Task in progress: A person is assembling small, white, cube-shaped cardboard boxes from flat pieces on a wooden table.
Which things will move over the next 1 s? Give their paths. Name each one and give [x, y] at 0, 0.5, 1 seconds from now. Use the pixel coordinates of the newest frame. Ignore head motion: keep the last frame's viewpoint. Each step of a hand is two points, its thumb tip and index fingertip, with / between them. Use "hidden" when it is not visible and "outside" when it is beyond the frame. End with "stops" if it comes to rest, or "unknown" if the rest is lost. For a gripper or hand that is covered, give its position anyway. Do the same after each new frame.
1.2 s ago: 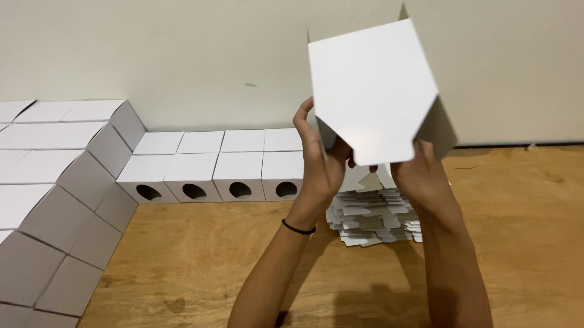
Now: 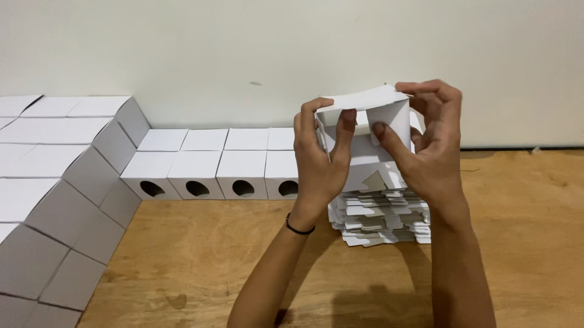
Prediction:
right hand: [379, 130]/[417, 95] [399, 133]/[393, 106] [395, 136]/[395, 100]

